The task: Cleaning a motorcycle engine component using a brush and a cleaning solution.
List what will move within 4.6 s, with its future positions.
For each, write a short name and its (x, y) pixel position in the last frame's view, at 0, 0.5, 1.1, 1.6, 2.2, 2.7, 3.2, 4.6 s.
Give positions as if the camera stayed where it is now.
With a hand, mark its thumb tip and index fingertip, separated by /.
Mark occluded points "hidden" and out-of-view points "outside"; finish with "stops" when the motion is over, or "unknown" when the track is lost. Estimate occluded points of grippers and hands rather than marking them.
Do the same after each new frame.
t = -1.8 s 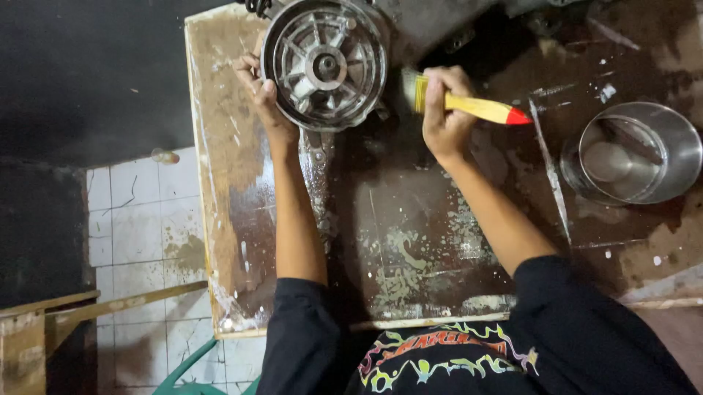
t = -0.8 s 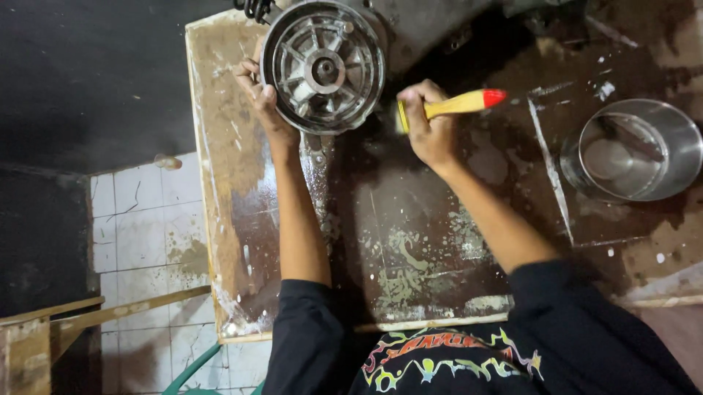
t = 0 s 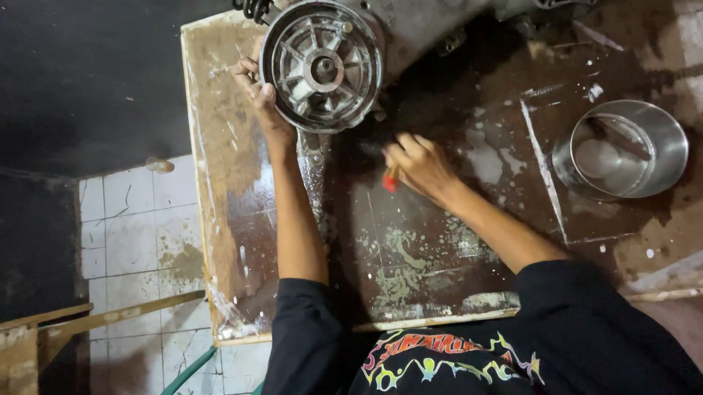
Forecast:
yellow paintbrush with red tip: (392, 170) (422, 144) (451, 135) (408, 141) (410, 143) (433, 128) (434, 129) (439, 131)
right hand: (386, 158)/(393, 154) (395, 111)/(397, 108) (430, 101)/(427, 95) (380, 134)/(386, 120) (394, 124)/(386, 124) (414, 113)/(421, 98) (404, 114)/(408, 98) (405, 102)/(407, 95)

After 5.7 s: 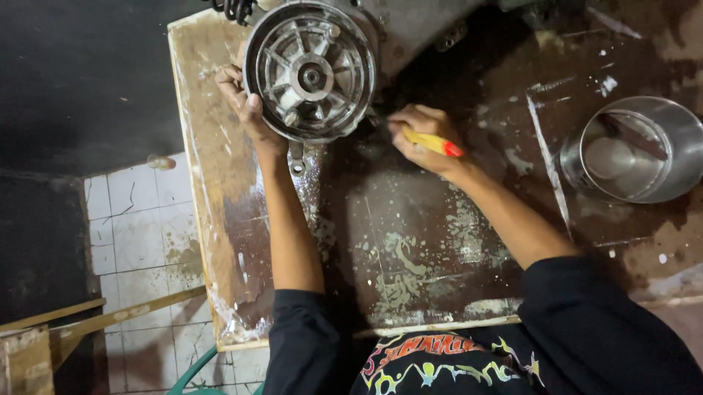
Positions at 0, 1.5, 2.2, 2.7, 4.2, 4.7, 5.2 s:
yellow paintbrush with red tip: (421, 138) (486, 72) (521, 50) (522, 37) (478, 76) (515, 59) (520, 39)
right hand: (394, 127)/(393, 120) (458, 42)/(454, 41) (495, 20)/(493, 24) (503, 6)/(500, 13) (457, 41)/(457, 44) (493, 22)/(492, 22) (512, 10)/(505, 18)

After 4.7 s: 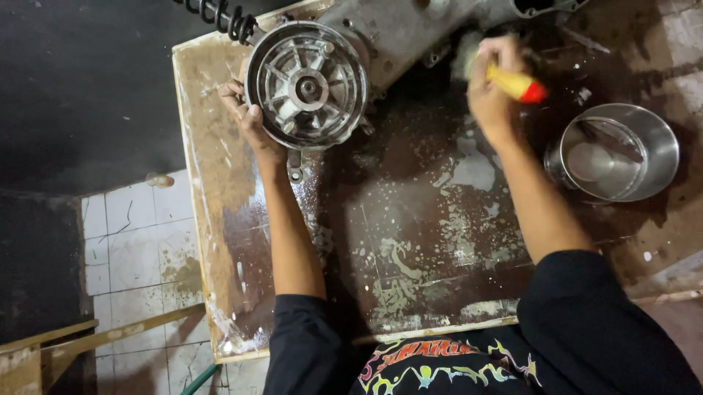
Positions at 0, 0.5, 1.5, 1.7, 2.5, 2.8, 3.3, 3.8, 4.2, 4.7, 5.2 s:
yellow paintbrush with red tip: (500, 77) (505, 59) (440, 116) (591, 115) (408, 179) (422, 147) (460, 112) (463, 77) (464, 27) (452, 104) (511, 67)
left hand: (255, 106)/(241, 88) (255, 106)/(239, 89) (256, 106)/(243, 92) (255, 101)/(245, 82) (255, 98)/(252, 86) (271, 110)/(249, 93) (263, 108)/(249, 91) (260, 109)/(243, 90) stops
right hand: (478, 43)/(478, 44) (496, 33)/(490, 41) (410, 97)/(409, 104) (553, 87)/(564, 92) (381, 190)/(383, 192) (396, 147)/(400, 148) (415, 113)/(419, 114) (431, 49)/(435, 41) (420, 21)/(425, 30) (415, 85)/(418, 87) (487, 45)/(486, 45)

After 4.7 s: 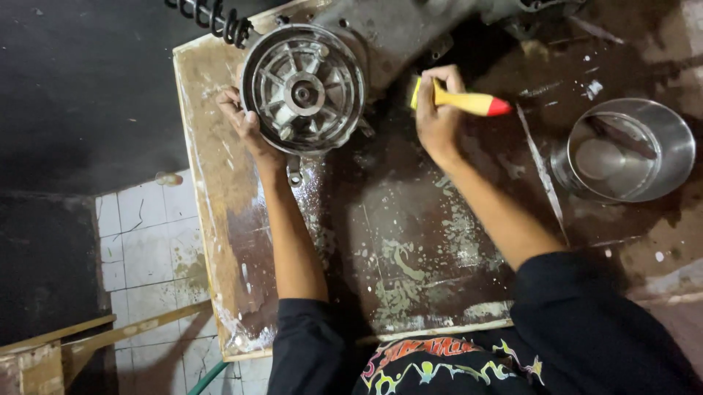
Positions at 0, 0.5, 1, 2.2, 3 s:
yellow paintbrush with red tip: (454, 101) (514, 60) (478, 65) outside outside
left hand: (251, 112)/(236, 98) (254, 116)/(239, 100) (249, 115)/(235, 98) (248, 76)/(242, 69) (233, 72)/(237, 69)
right hand: (415, 82)/(418, 84) (489, 38)/(488, 38) (475, 37)/(480, 27) outside outside

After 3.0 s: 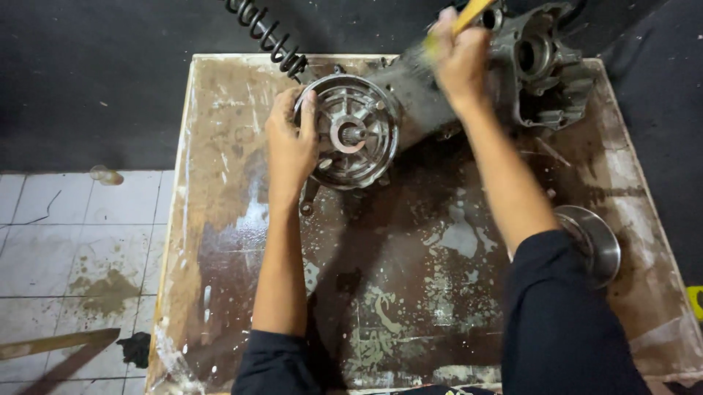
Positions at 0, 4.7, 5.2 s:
left hand: (310, 94)/(308, 92) (313, 98)/(316, 93) (320, 100)/(324, 97)

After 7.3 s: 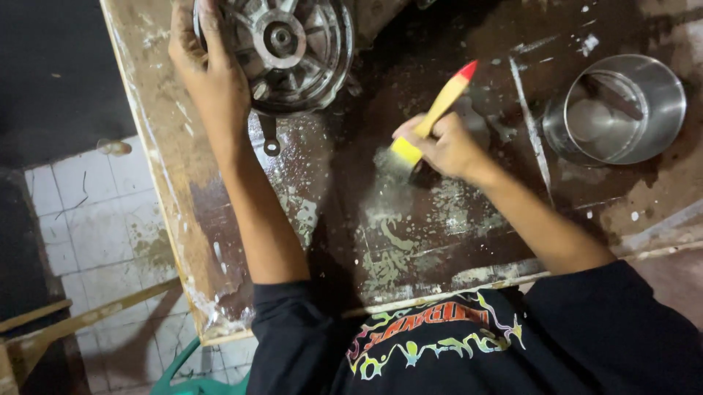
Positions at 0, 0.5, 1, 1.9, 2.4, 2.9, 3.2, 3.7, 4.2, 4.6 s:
yellow paintbrush with red tip: (426, 124) outside outside (521, 19) (581, 18) (571, 21) (571, 23) (556, 14) (588, 20) outside
left hand: (207, 11)/outside outside outside outside (207, 2)/outside (209, 0)/outside (206, 3)/outside outside/(219, 11) (205, 8)/(181, 5) (212, 3)/(184, 1)
right hand: (403, 133)/(397, 136) outside outside outside outside outside outside outside outside outside

